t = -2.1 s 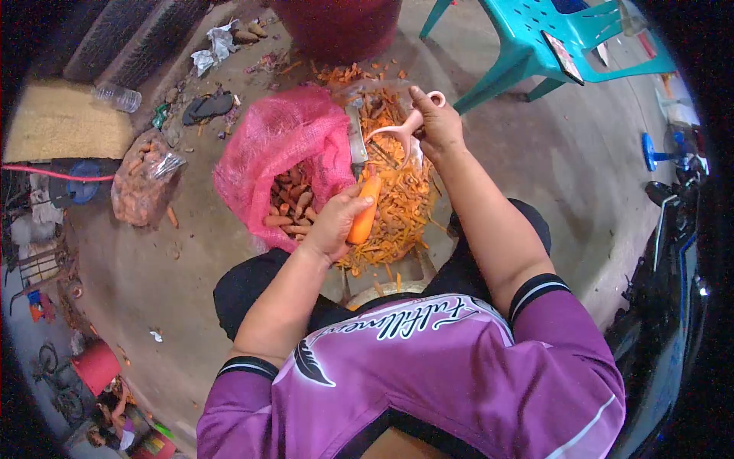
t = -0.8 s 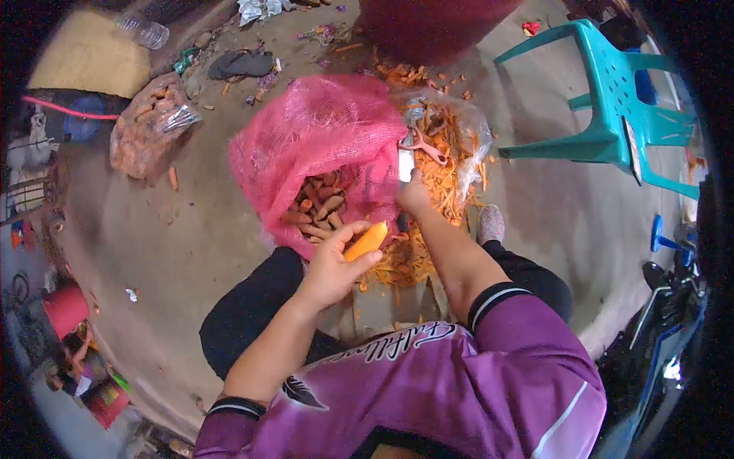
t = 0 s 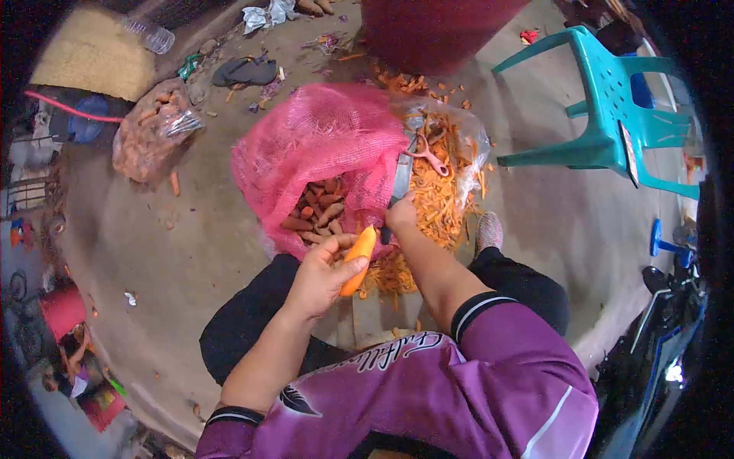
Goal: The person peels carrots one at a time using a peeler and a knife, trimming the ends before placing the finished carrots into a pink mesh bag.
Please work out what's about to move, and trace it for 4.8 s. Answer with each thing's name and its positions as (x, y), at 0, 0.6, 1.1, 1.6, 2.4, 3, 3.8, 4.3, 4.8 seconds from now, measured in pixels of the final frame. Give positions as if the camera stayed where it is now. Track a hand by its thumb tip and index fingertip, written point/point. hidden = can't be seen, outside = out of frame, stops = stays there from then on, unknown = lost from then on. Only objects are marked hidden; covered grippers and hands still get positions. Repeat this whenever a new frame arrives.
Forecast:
large knife with black handle: (400, 189) (458, 248) (486, 274) (482, 206) (431, 232) (463, 233) (459, 225) (473, 218) (431, 198)
peeled carrot: (358, 260) (395, 294) (427, 303) (421, 256) (405, 245) (430, 258) (425, 267) hidden hidden
left hand: (364, 257)/(360, 238) (405, 287)/(415, 268) (438, 287)/(452, 286) (420, 229)/(439, 237) (398, 209)/(415, 208) (439, 270)/(426, 256) (439, 294)/(435, 280) unknown
right hand: (389, 208)/(409, 197) (452, 248)/(451, 246) (447, 305)/(456, 249) (452, 229)/(454, 222) (412, 263)/(434, 240) (443, 278)/(447, 242) (453, 244)/(445, 248) (466, 220)/(462, 240) (420, 212)/(434, 209)

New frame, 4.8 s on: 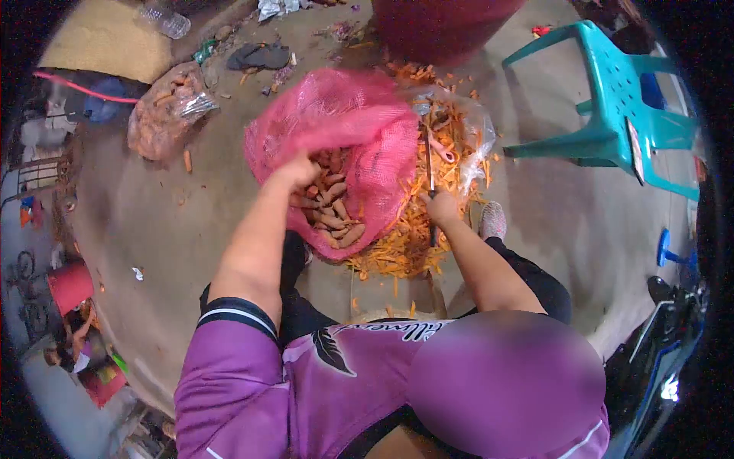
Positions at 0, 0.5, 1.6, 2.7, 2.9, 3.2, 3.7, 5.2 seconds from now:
pink Y-shaped peeler: (438, 146) (438, 146) (438, 146) (442, 198) (450, 223) (465, 216) (444, 203) (491, 170)
large knife with black handle: (430, 179) (418, 163) stops
carrot: hidden hidden (338, 200) (363, 210) (392, 242) (424, 228) (430, 222) (439, 240)
left hand: (309, 158)/(298, 148) (341, 184)/(334, 187) (340, 198)/(334, 208) (357, 194)/(372, 196) (385, 216)/(408, 222) (421, 207)/(443, 214) (426, 196)/(447, 193) (431, 217)/(449, 229)
right hand: (421, 194)/(435, 192) (422, 166)/(429, 151) (427, 161)/(430, 159) (458, 213)/(460, 195) (470, 232)/(472, 212) (491, 188)/(490, 180) (456, 165)/(452, 171) (510, 145)/(505, 151)

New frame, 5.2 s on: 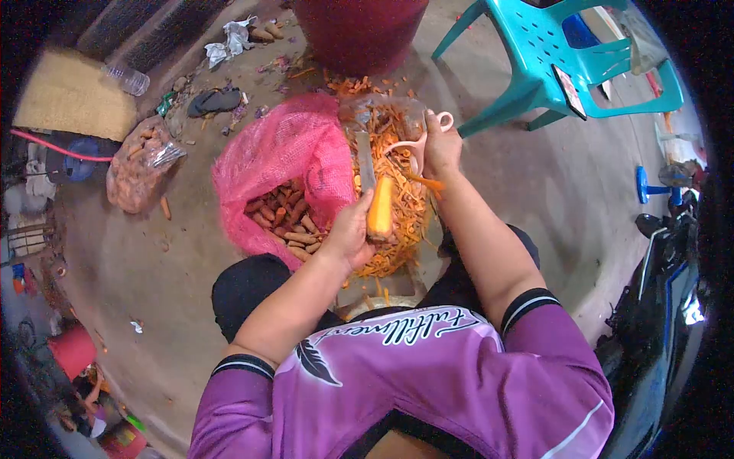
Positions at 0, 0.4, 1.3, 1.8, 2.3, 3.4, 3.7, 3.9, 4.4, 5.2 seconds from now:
pink Y-shaped peeler: (420, 143) (392, 169) (384, 186) (387, 183) (392, 174) (417, 153) (403, 175) (422, 155) (408, 178) (426, 151)
carrot: (380, 208) (372, 208) (368, 204) (366, 202) (363, 204) (375, 212) (375, 219) (374, 214) (369, 209) (380, 216)
left hand: (367, 189)/(387, 197) (360, 188)/(382, 195) (359, 187)/(379, 188) (359, 181)/(378, 185) (356, 187)/(375, 188) (367, 192)/(387, 198) (368, 193)/(385, 197) (365, 192)/(383, 200) (361, 186)/(383, 188) (367, 192)/(390, 200)
right hand: (422, 113)/(421, 121) (390, 131)/(398, 139) (380, 143)/(383, 149) (381, 140)/(385, 147) (384, 137)/(388, 145) (414, 119)/(412, 127) (393, 137)/(395, 143) (409, 122)/(410, 128) (393, 138)/(395, 146) (417, 118)/(415, 130)

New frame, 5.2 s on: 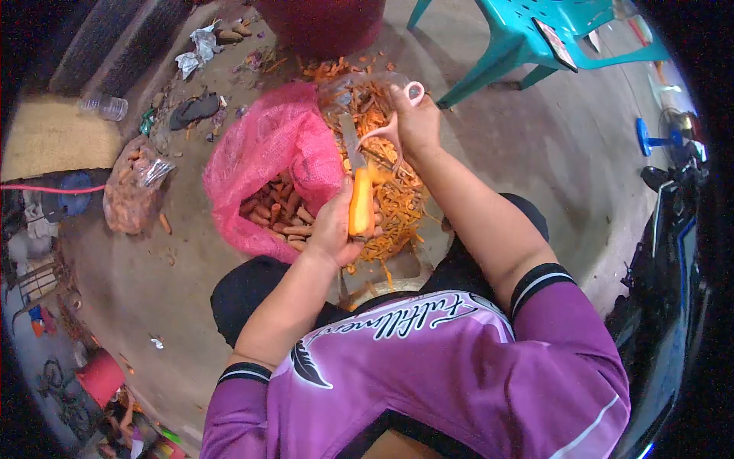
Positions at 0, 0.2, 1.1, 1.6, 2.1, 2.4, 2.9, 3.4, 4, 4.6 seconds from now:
pink Y-shaped peeler: (392, 127) (364, 176) (382, 137) (377, 143) (381, 138) (377, 142) (362, 132) (364, 108) stops
large knife with black handle: (351, 143) (351, 143) (351, 143) (351, 143) (351, 143) (351, 143) (351, 143) (326, 137) (151, 178) (292, 143)
carrot: (361, 203) (348, 196) (362, 204) (363, 211) (356, 199) (355, 202) (317, 200) (311, 206) (344, 207) (355, 205)
left hand: (344, 179)/(371, 184) (335, 175)/(361, 176) (349, 181)/(371, 185) (359, 189)/(372, 188) (371, 201)/(367, 190) (367, 207)/(354, 194) (328, 200)/(321, 198) (311, 200)/(314, 190) (357, 217)/(358, 193) (361, 211)/(366, 193)
right hand: (387, 91)/(388, 104) (355, 125)/(359, 132) (380, 93)/(383, 102) (372, 99)/(375, 103) (370, 102)/(374, 107) (363, 106)/(370, 106) (367, 143)/(374, 144) (358, 171)/(366, 161) (363, 201)/(370, 164) (365, 217)/(364, 175)

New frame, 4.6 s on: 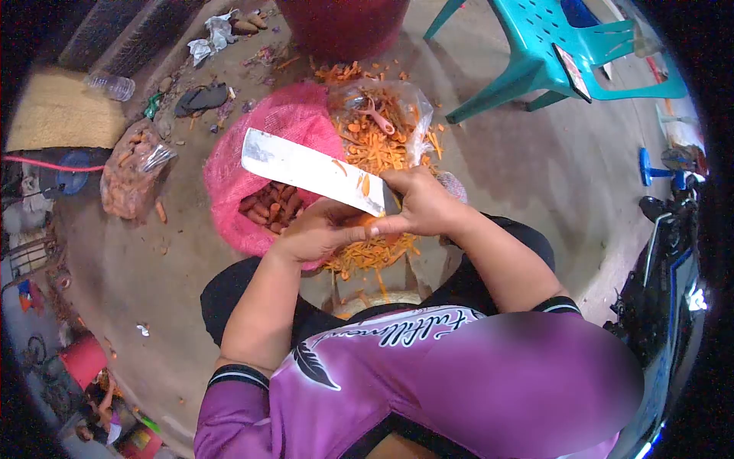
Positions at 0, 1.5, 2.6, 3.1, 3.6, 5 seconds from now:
large knife with black handle: (338, 181) (346, 140) (294, 192) (315, 150) (317, 154) (373, 157)
carrot: (365, 221) (343, 170) (347, 222) (345, 199) (344, 202) hidden
left hand: (371, 229)/(376, 209) (343, 178)/(339, 156) (365, 235)/(362, 215) (368, 221)/(370, 204) (361, 216)/(361, 205) (288, 191)/(288, 196)
right hand: (373, 235)/(375, 190) (364, 159)/(368, 182) (347, 209)/(360, 195) (347, 214)/(372, 169) (348, 190)/(365, 187) (390, 167)/(404, 171)

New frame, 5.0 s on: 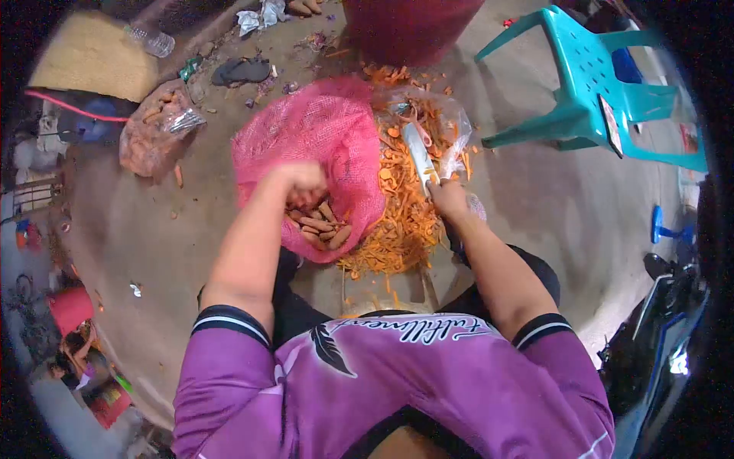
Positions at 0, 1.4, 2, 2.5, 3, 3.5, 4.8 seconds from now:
pink Y-shaped peeler: hidden (413, 127) (467, 178) (423, 171) (412, 186) (418, 185) (440, 168)
large knife with black handle: (427, 172) (391, 159) stops
tapered carrot: hidden (322, 169) (345, 183) (402, 203) (395, 197) (402, 194) (405, 213)
left hand: (326, 184)/(324, 189) (318, 175)/(317, 163) (335, 164)/(357, 161) (397, 178)/(417, 186) (384, 172)/(403, 173) (392, 170)/(412, 172) (402, 188)/(419, 193)
right hand: (428, 181)/(440, 187) (426, 130)/(437, 133) (499, 137)/(489, 136) (427, 126)/(433, 129) (405, 141)/(412, 151) (413, 137)/(416, 142) (444, 126)/(446, 131)

